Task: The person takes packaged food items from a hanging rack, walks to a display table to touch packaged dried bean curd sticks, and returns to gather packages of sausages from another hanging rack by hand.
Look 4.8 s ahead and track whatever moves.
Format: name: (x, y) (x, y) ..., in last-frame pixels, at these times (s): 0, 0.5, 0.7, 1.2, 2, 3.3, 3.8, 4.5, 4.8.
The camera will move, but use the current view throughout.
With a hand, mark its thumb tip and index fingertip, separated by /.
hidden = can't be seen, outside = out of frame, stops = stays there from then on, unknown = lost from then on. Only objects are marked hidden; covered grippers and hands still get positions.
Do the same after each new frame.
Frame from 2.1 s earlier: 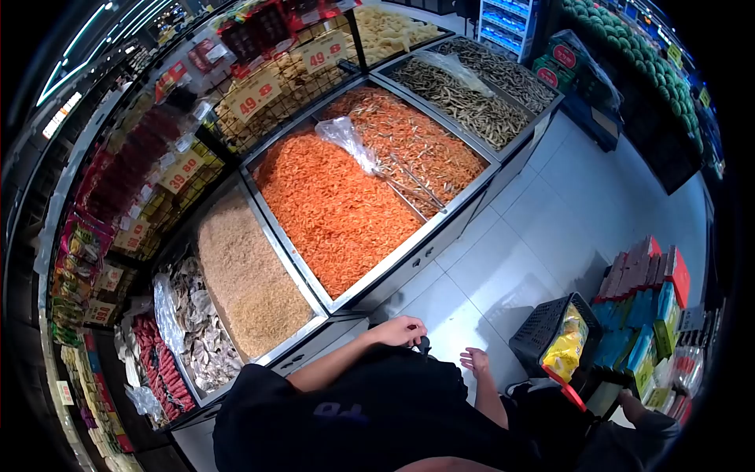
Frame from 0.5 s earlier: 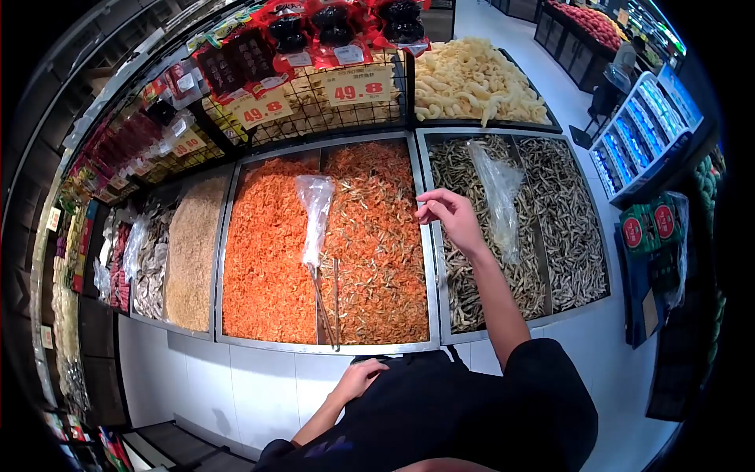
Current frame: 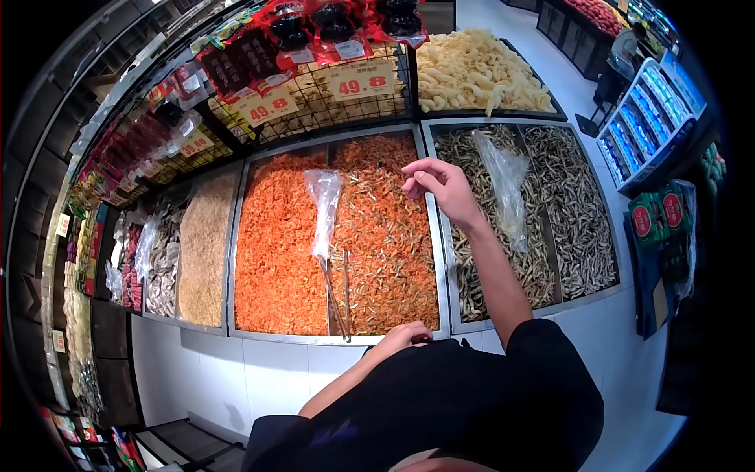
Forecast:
red packet of dark smoked meatballs: (399, 17) (399, 17) (399, 17) (399, 17) (399, 9) (471, 296) (460, 286) (438, 279) (447, 275)
red packet of dark smoked meatballs: (335, 22) (335, 22) (335, 22) (335, 22) (335, 22) (342, 17) (315, 61) (424, 276) (421, 287)
left hand: (426, 344)/(427, 339) (448, 362)/(454, 359) (447, 366)/(453, 364) (411, 323)/(417, 320) (398, 323)/(403, 318) (344, 20)/(343, 24) (309, 62)/(320, 61) (405, 278)/(412, 262) (405, 269)/(414, 255)
right hand: (419, 175)/(406, 174) (433, 191)/(422, 188) (423, 186)/(412, 183) (403, 58)/(410, 47) (386, 7)/(394, 17) (465, 306)/(469, 292) (459, 296)/(460, 280) (423, 281)/(427, 272) (443, 281)/(442, 267)

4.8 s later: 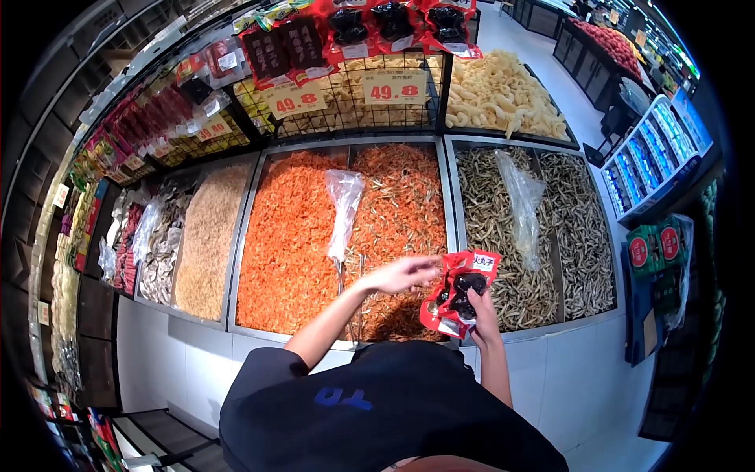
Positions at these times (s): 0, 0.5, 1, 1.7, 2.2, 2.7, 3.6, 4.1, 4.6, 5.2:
red packet of dark smoked meatballs: (473, 287) (480, 302) (481, 305) (469, 302) (461, 300) (474, 310) (486, 314) stops
red packet of dark smoked meatballs: (448, 296) (456, 308) (455, 312) (450, 306) (447, 303) (451, 314) (464, 316) stops
red packet of dark smoked meatballs: (348, 24) (347, 22) (341, 36) (442, 291) (431, 303) (429, 310) (443, 312) stops
red packet of dark smoked meatballs: (393, 20) (393, 20) (393, 20) (393, 20) (393, 20) (393, 20) (400, 17) (380, 40) (397, 59) (393, 28)
left hand: (434, 277)/(441, 265) (350, 33)/(323, 24) (325, 34)/(338, 35) (421, 293)/(422, 273) (422, 300)/(426, 282) (421, 276)/(427, 266) (402, 23)/(389, 23) (358, 35)/(369, 38) (403, 53)/(365, 13) (401, 24)/outside
right hand: (469, 292)/(467, 279) (480, 309)/(473, 295) (482, 311)/(475, 299) (439, 300)/(449, 281) (454, 302)/(452, 290) (480, 311)/(453, 291) unknown

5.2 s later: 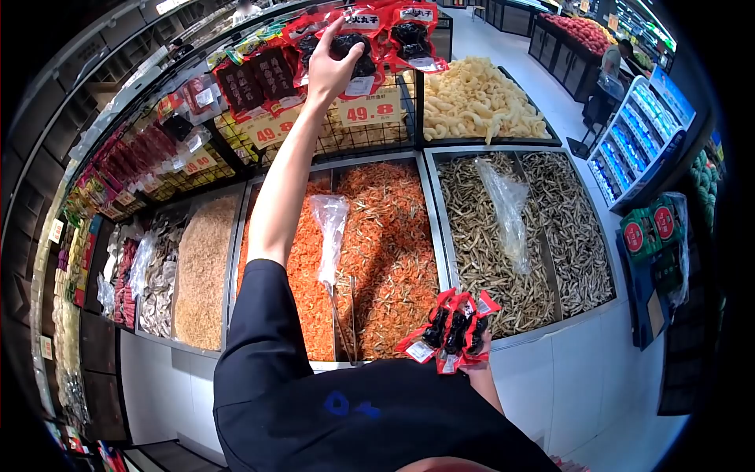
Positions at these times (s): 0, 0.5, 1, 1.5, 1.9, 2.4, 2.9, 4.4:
red packet of dark smoked meatballs: (479, 328) (480, 329) (480, 331) (452, 316) (450, 310) (476, 309) (456, 328) (455, 327)
red packet of dark smoked meatballs: (457, 330) (457, 332) (458, 333) (430, 321) (429, 316) (449, 324) (429, 332) (429, 329)
red packet of dark smoked meatballs: (434, 328) (434, 330) (434, 331) (414, 322) (412, 317) (385, 252) (309, 73) (316, 49)
left hand: (362, 47)/(341, 21) (362, 39)/(346, 20) (388, 115)/(377, 95) (418, 320)/(420, 314) (414, 316)/(411, 306) (385, 248)/(353, 208) (308, 67)/(294, 44) (319, 47)/(304, 34)

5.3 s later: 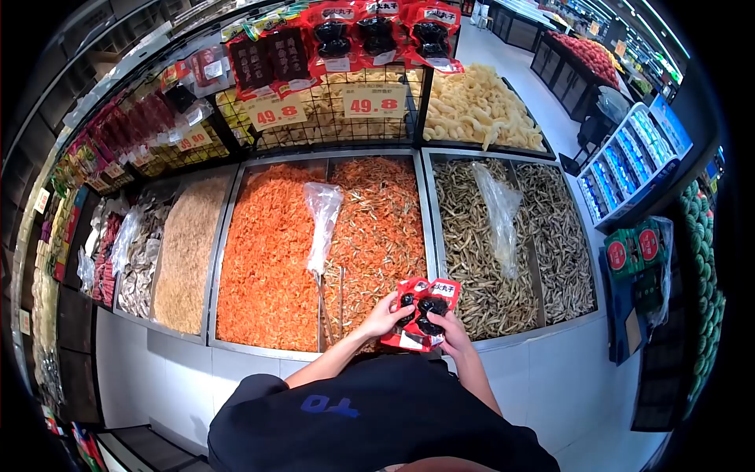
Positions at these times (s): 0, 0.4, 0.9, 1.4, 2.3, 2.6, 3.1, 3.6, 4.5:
red packet of dark smoked meatballs: (435, 312) (446, 320) (446, 325) (446, 323) (431, 314) (427, 291) (434, 138) (443, 41) (439, 42)
red packet of dark smoked meatballs: (408, 313) (388, 193) (381, 43) (375, 41) stops
left hand: (412, 309)/(414, 293) (387, 188)/(351, 149) (395, 35)/(381, 12) (386, 37)/(374, 13) (425, 314)/(431, 287) (419, 291)/(419, 264) (432, 139)/(429, 109) (449, 43)/(434, 14) (426, 146)/(431, 123)
right hand: (430, 316)/(427, 304) (440, 322)/(439, 313) (441, 327)/(440, 317) (441, 324)/(439, 316) (428, 321)/(433, 305) (437, 309)/(447, 284) (457, 316)/(460, 299) (454, 318)/(456, 300) (456, 322)/(456, 306)

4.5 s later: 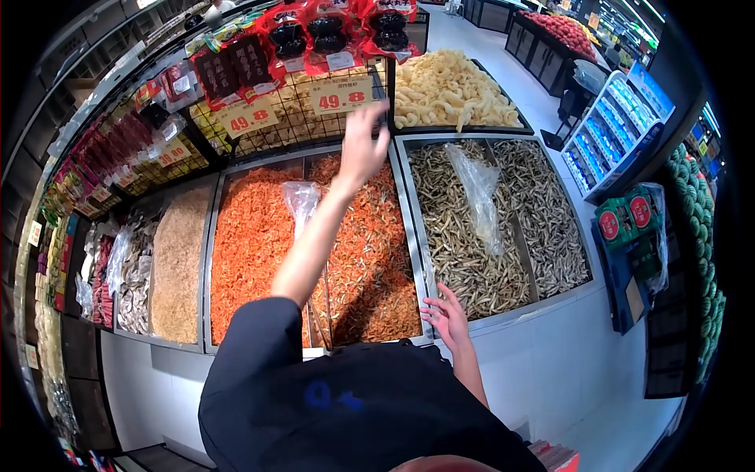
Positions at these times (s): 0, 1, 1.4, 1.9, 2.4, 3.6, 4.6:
red packet of dark smoked meatballs: (390, 28) (390, 28) (389, 20) (400, 30) (275, 49) (289, 38) (286, 42)
left hand: (384, 129)/(386, 106) (343, 319)/(348, 326) (317, 361)/(317, 371) (301, 387)/(306, 393) (295, 371)/(301, 376) (297, 388)/(304, 391) (320, 425)/(324, 436)
right hand: (441, 303)/(440, 287) (397, 192)/(392, 174) (368, 36)/(402, 9) (383, 36)/(406, 17) (266, 71)/(279, 30) (283, 49)/(302, 30) (356, 384)/(352, 386)

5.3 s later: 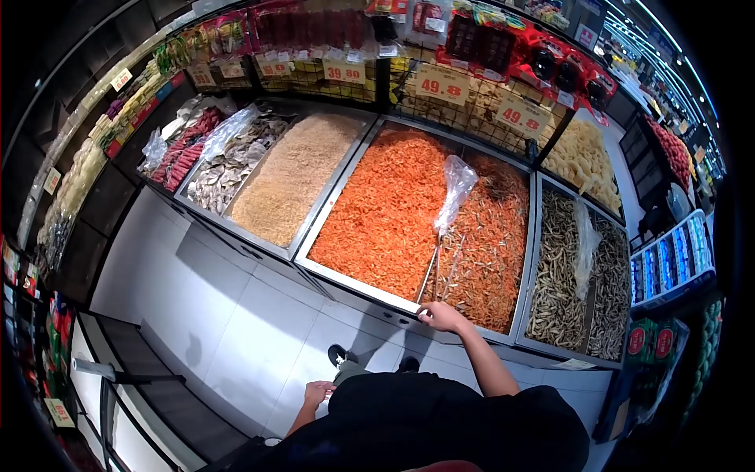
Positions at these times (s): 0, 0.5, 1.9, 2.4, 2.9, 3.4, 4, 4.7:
left hand: (330, 385)/(331, 386) (264, 360)/(268, 361) (180, 319)/(180, 319) (119, 241)/(121, 243) (126, 253)/(127, 256) (116, 194)/(117, 197) (156, 131)/(155, 134) (188, 98)/(187, 101)
right hand: (422, 318)/(419, 316) (393, 353)/(391, 352) (168, 227)/(171, 230) (145, 215)/(147, 217) (122, 165)/(123, 167) (154, 179)/(154, 183) (175, 139)/(177, 142) (202, 101)/(202, 103)

